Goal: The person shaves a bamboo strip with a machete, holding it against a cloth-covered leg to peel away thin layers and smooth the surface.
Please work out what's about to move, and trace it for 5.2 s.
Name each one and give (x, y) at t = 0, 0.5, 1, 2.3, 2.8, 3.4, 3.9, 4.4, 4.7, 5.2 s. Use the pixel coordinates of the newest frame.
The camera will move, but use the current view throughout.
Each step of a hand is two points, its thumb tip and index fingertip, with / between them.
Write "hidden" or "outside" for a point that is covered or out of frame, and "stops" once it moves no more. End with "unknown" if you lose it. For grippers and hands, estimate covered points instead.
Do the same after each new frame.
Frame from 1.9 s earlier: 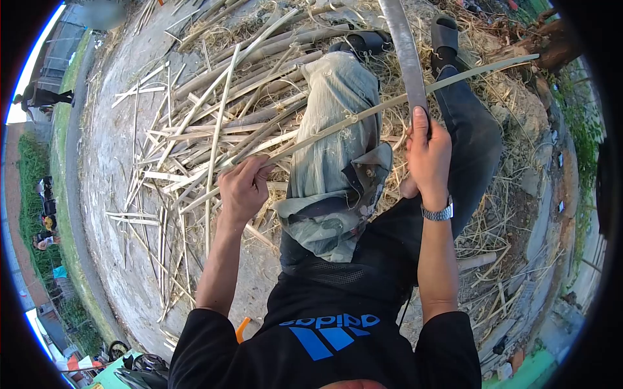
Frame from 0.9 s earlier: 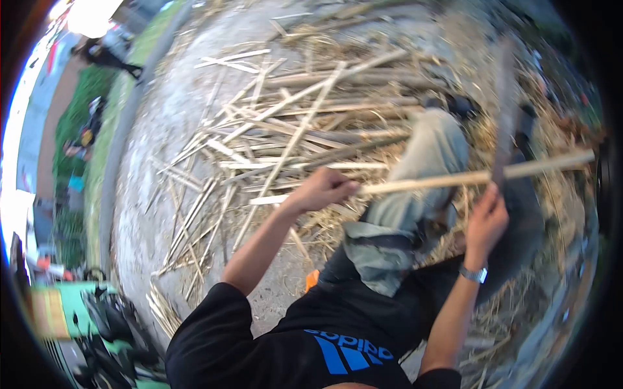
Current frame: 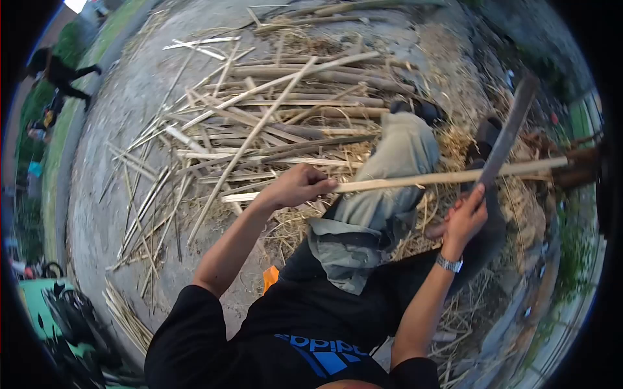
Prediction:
machete with wooden handle: (499, 154) (487, 160) (459, 154) (480, 177) (468, 161) (443, 152) (472, 158) (478, 156) (481, 162) (482, 155)
long thin bamboo strip: (404, 181) (417, 173) (416, 171) (427, 164) (394, 164) (427, 174) (429, 170) (431, 172) (432, 138) (337, 123)
left hand: (335, 182)/(319, 194) (333, 176)/(317, 187) (335, 169)/(319, 180) (368, 182)/(365, 173) (287, 170)/(275, 173) (358, 169)/(338, 173) (373, 173)/(352, 176) (391, 174)/(370, 178) (371, 151)/(362, 166) (430, 164)/(429, 157)
right hand: (481, 183)/(463, 193) (479, 181)/(465, 192) (459, 193)/(443, 201) (471, 208)/(455, 216) (461, 190)/(451, 199) (440, 189)/(431, 204) (461, 195)/(448, 205) (461, 190)/(449, 201) (468, 204)/(446, 216) (450, 207)/(470, 191)

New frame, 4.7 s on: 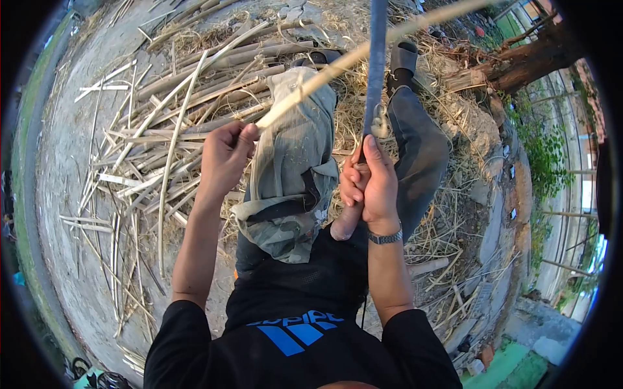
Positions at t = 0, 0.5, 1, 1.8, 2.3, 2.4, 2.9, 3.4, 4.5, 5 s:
machete with wooden handle: (375, 86) (362, 77) (377, 107) (252, 156) (297, 122) (323, 101) (312, 103) (332, 66) (296, 137) (438, 92)
long thin bamboo strip: (316, 83) (165, 122) (238, 138) (291, 84) (296, 126) (293, 129) (278, 134) (273, 130) (280, 126) (278, 129)
left hand: (254, 122)/(254, 139) (295, 111)/(295, 104) (190, 145)/(179, 119) (243, 160)/(249, 167) (240, 190)/(236, 194) (240, 193)/(237, 193) (227, 202)/(223, 206) (216, 202)/(212, 205) (232, 185)/(227, 187) (213, 204)/(211, 211)
right hand: (376, 134)/(356, 156) (344, 146)/(364, 120) (373, 150)/(389, 154) (306, 207)/(311, 189) (336, 165)/(354, 160) (355, 136)/(367, 150) (343, 140)/(355, 149) (354, 105)/(371, 125) (324, 178)/(334, 178) (435, 85)/(420, 100)

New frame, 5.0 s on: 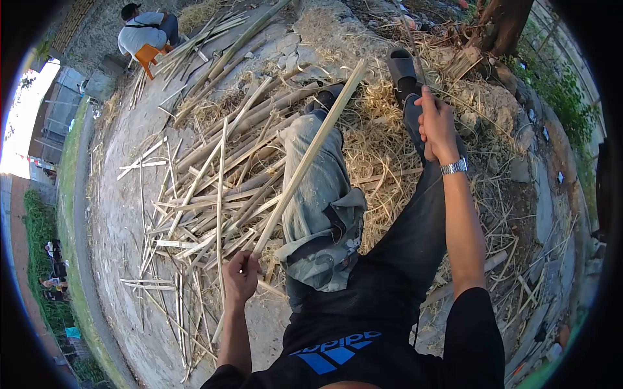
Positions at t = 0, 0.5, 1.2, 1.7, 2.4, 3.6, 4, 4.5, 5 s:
machete with wooden handle: (425, 92) (282, 184) (269, 216) (286, 190) (282, 192) (280, 203) (428, 72) (390, 102) (402, 108)
long thin bamboo strip: (297, 177) (302, 173) (304, 185) (310, 184) (309, 185) (310, 193) (284, 197) (308, 175) (330, 180)
left hand: (255, 251)/(255, 257) (288, 190)/(287, 198) (272, 231)/(274, 244) (289, 218)/(291, 232) (270, 240)/(273, 256) (241, 277)/(242, 291) (218, 296)/(217, 306) (255, 246)/(256, 261) (265, 235)/(266, 253)
right hand: (419, 87)/(414, 107) (324, 211)/(339, 203) (310, 236)/(330, 227) (324, 206)/(346, 199) (323, 203)/(344, 192) (320, 218)/(337, 208) (433, 74)/(424, 94) (368, 118)/(376, 128) (377, 125)/(384, 131)

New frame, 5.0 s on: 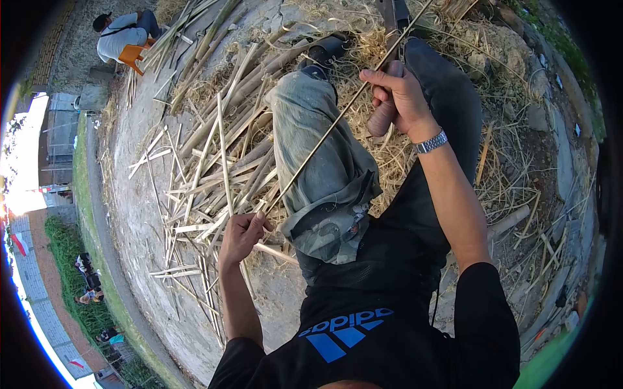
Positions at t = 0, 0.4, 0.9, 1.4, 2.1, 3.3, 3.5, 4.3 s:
machete with wooden handle: (392, 47) (385, 47) (431, 52) (348, 77) (349, 81) (325, 91) (348, 76) (333, 83)
long thin bamboo strip: (321, 141) (309, 138) (285, 127) (291, 123) (284, 142) (298, 131) (298, 131) (301, 136)
left hand: (263, 210)/(268, 228) (252, 218)/(252, 223) (213, 210)/(213, 226) (224, 176)/(222, 179) (243, 173)/(236, 183) (257, 159)/(252, 167) (268, 150)/(261, 159) (236, 209)/(232, 203)
right hand: (365, 71)/(376, 77) (366, 66)/(368, 75) (418, 99)/(398, 85) (367, 107)/(366, 118) (356, 103)/(359, 117) (347, 118)/(352, 128) (359, 100)/(362, 111) (350, 115)/(358, 128)

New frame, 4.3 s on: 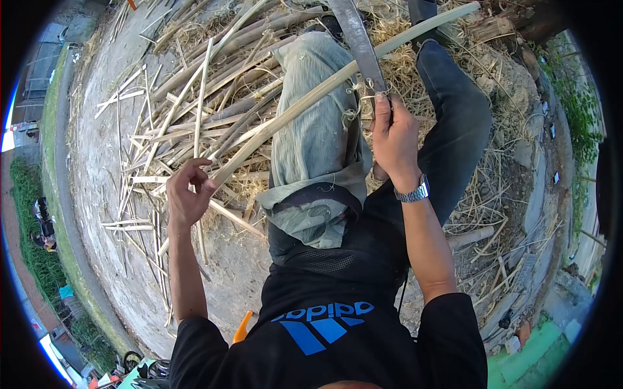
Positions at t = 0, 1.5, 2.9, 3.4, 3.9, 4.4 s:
machete with wooden handle: (366, 56) (380, 58) (339, 68) (400, 55) (416, 55) (367, 71)
long thin bamboo strip: (307, 101) (323, 83) (340, 88) (308, 98) (336, 86) (346, 84)
left hand: (214, 169)/(209, 161) (255, 111)/(238, 126) (283, 114)/(270, 123) (186, 161)/(176, 174) (224, 134)/(211, 146) (238, 110)/(220, 123)
right hand: (376, 95)/(376, 110) (374, 90)/(377, 103) (353, 102)/(351, 117) (413, 77)/(409, 99) (413, 83)/(401, 108) (379, 108)/(372, 131)

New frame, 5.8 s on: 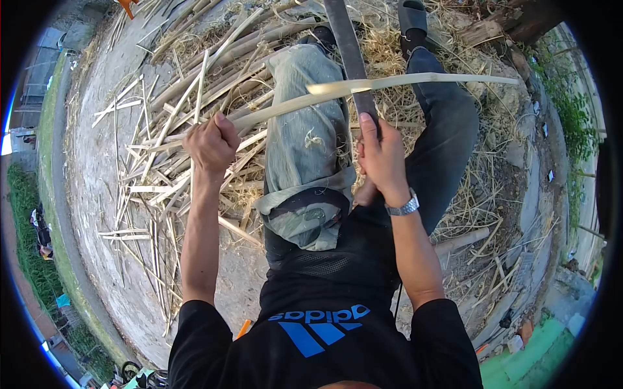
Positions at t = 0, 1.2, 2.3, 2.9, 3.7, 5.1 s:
machete with wooden handle: (356, 76) (419, 44) (254, 113) (285, 163) (284, 123) (467, 40)
long thin bamboo strip: (336, 90) (333, 25) (275, 112) (282, 109) (293, 114) (241, 120)
left hand: (224, 108)/(227, 133) (257, 108)/(254, 92) (241, 149)/(246, 148) (265, 162)/(274, 170) (259, 198)/(267, 202) (213, 217)/(220, 229)
right hand: (363, 113)/(361, 135) (392, 139)/(403, 125) (351, 220)/(346, 197) (335, 201)/(364, 183) (331, 143)/(362, 132) (478, 38)/(464, 46)

